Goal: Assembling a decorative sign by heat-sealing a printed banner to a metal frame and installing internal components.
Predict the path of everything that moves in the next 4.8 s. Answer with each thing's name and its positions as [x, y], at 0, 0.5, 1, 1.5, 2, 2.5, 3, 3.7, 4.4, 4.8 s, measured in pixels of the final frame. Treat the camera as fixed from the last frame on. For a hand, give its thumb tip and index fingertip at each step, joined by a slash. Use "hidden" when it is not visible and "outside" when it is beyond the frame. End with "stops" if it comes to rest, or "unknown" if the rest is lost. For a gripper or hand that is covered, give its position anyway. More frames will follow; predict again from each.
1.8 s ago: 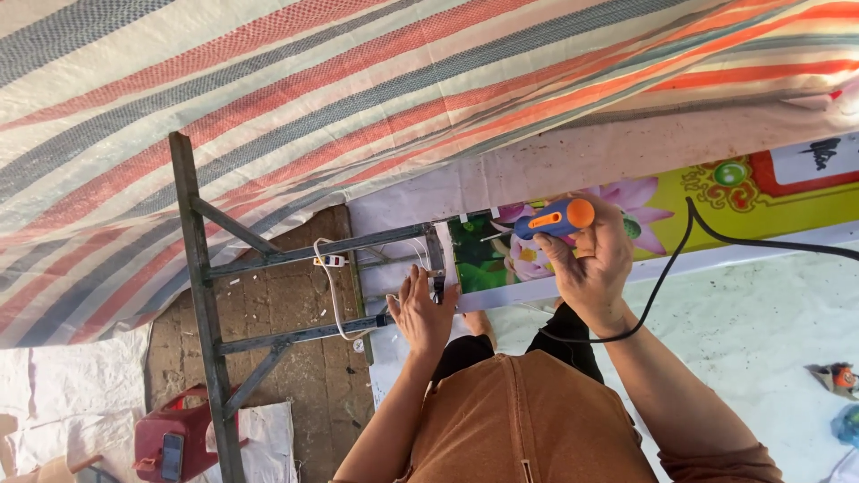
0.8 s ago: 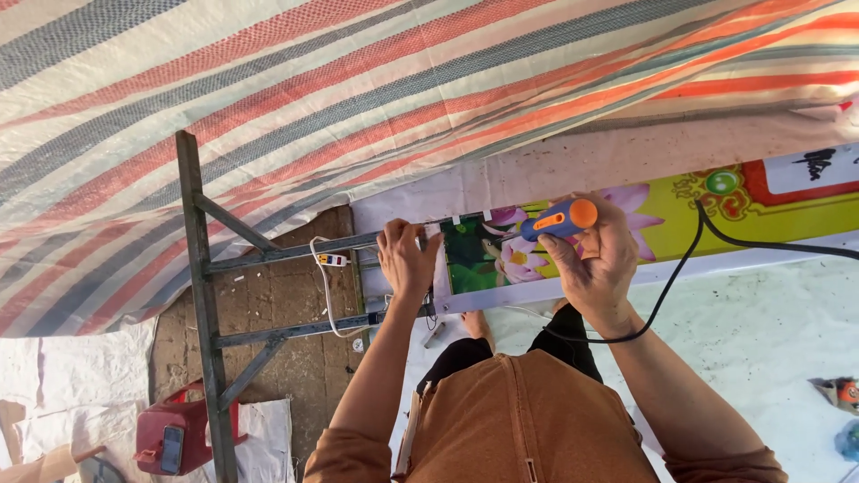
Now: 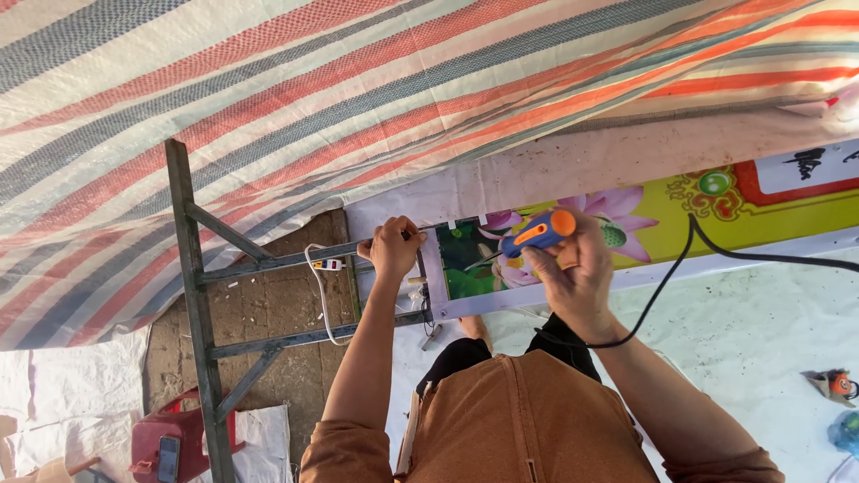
blue and orange soldering iron: [532, 236] [483, 254] [469, 264] [467, 266] [481, 272] [498, 263] [516, 258] [529, 261] [546, 257] [528, 236]
left hand: [425, 239]/[417, 238] [423, 236]/[416, 235] [424, 237]/[417, 235] [430, 259]/[420, 264] [422, 258]/[418, 260] [441, 272]/[431, 272] [432, 267]/[414, 260] [433, 242]/[421, 242] [428, 237]/[428, 228] [428, 236]/[427, 218]
right hand: [534, 253]/[561, 218] [480, 263]/[503, 232] [462, 275]/[481, 244] [460, 276]/[480, 246] [471, 281]/[495, 253] [491, 273]/[516, 247] [515, 271]/[544, 245] [526, 270]/[557, 245] [548, 270]/[582, 244] [518, 238]/[519, 202]

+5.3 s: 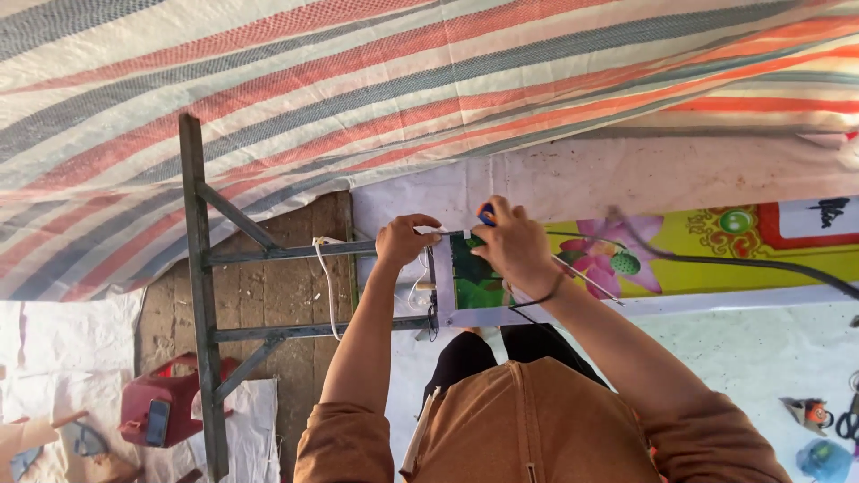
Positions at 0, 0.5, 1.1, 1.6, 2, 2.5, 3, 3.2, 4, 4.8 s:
blue and orange soldering iron: [491, 219] [460, 211] [460, 209] [456, 209] [455, 211] [457, 210] [472, 204] [468, 203] [474, 227] [478, 205]
left hand: [438, 237]/[438, 225] [422, 232]/[428, 219] [433, 225]/[435, 226] [426, 224]/[431, 222] [432, 246]/[427, 242] [431, 240]/[437, 232] [435, 240]/[440, 226] [446, 240]/[451, 225] [448, 235]/[454, 230] [446, 231]/[452, 227]
right hand: [477, 250]/[481, 234] [441, 228]/[451, 224] [438, 237]/[454, 231] [439, 237]/[449, 233] [446, 241]/[448, 233] [446, 234]/[447, 223] [457, 226]/[466, 224] [460, 225]/[465, 226] [478, 242]/[469, 234] [466, 231]/[472, 226]

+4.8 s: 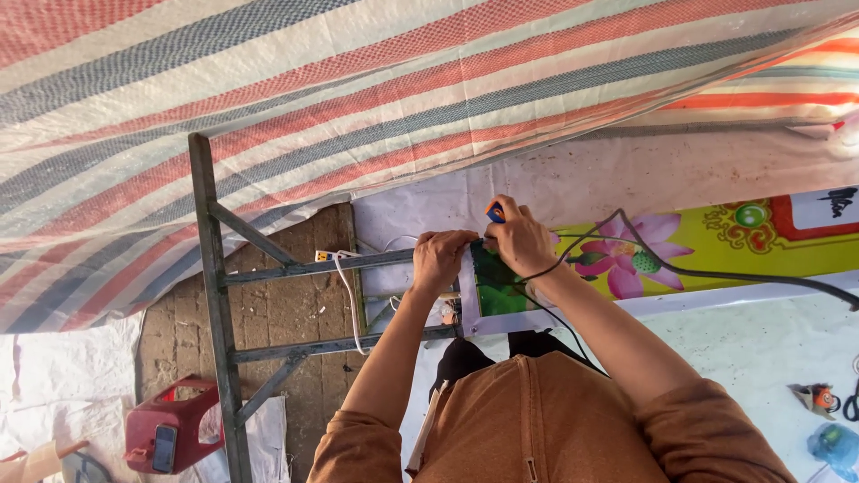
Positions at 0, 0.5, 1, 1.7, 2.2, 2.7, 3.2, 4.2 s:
blue and orange soldering iron: [498, 215] [497, 211] [553, 231] [530, 276] [548, 278] [541, 302] [514, 311] [504, 320]
left hand: [469, 243]/[475, 238] [470, 277]/[460, 240] [459, 273]/[451, 250] [448, 309]/[447, 296] [466, 299]/[453, 292] [461, 287]/[453, 284] stops
right hand: [488, 242]/[493, 236] [489, 237]/[491, 236] [535, 257]/[527, 234] [507, 294]/[499, 275] [528, 301]/[517, 282] [518, 303]/[547, 265] [495, 313]/[513, 281] [484, 322]/[499, 299]

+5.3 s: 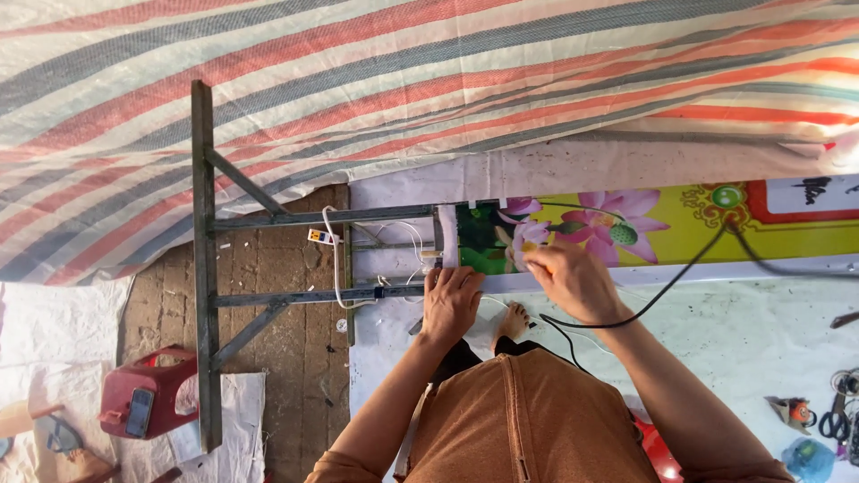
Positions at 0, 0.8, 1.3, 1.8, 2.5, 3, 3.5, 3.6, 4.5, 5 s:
blue and orange soldering iron: [534, 252] hidden hidden hidden [528, 298] [529, 302] [527, 301] stops
left hand: [477, 295]/[481, 278] [471, 298]/[480, 296] [483, 288]/[480, 286] [448, 282]/[454, 276] [441, 283]/[440, 279] stops
right hand: [529, 268]/[526, 263] [543, 297]/[531, 288] [560, 279]/[562, 280] [534, 272]/[537, 280] [465, 282]/[468, 287] [465, 278]/[471, 291] [462, 278]/[471, 292] [461, 279]/[470, 293] stops

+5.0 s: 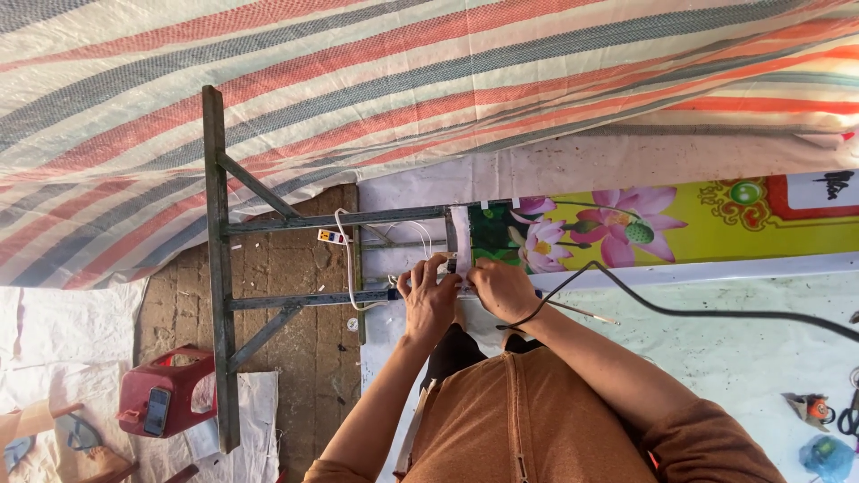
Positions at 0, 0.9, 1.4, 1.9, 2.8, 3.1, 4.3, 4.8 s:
blue and orange soldering iron: [541, 295] [549, 302] hidden hidden [549, 304] [545, 300] [556, 310] [547, 304]

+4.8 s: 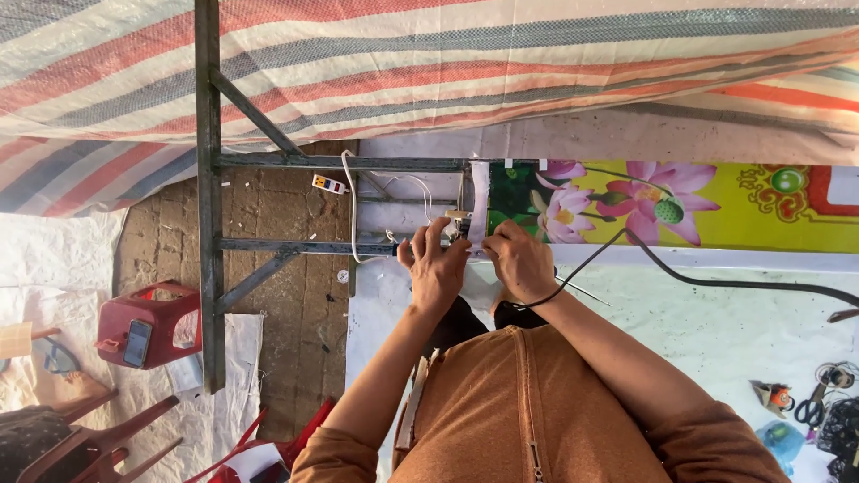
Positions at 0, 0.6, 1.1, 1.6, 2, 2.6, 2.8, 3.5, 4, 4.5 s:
blue and orange soldering iron: [558, 278] [560, 277] [572, 283] [573, 271] [576, 273] [579, 273] [579, 273] [579, 276] [606, 286] [623, 292]
left hand: [468, 252]/[464, 248] [473, 248]/[466, 248] [471, 250]/[467, 249] [484, 254]/[478, 248] [484, 251]/[480, 249] [465, 244]/[462, 239] [474, 258]/[470, 250] [482, 258]/[479, 248] [501, 253]/[493, 251] [495, 257]/[492, 253]
right hand: [485, 250]/[486, 247] [480, 248]/[483, 249] [482, 245]/[490, 251] [498, 250]/[503, 252] [500, 250]/[505, 256] [505, 251]/[510, 251] [503, 252]/[509, 255] [505, 255]/[513, 257] [528, 251]/[535, 253] [541, 252]/[550, 256]

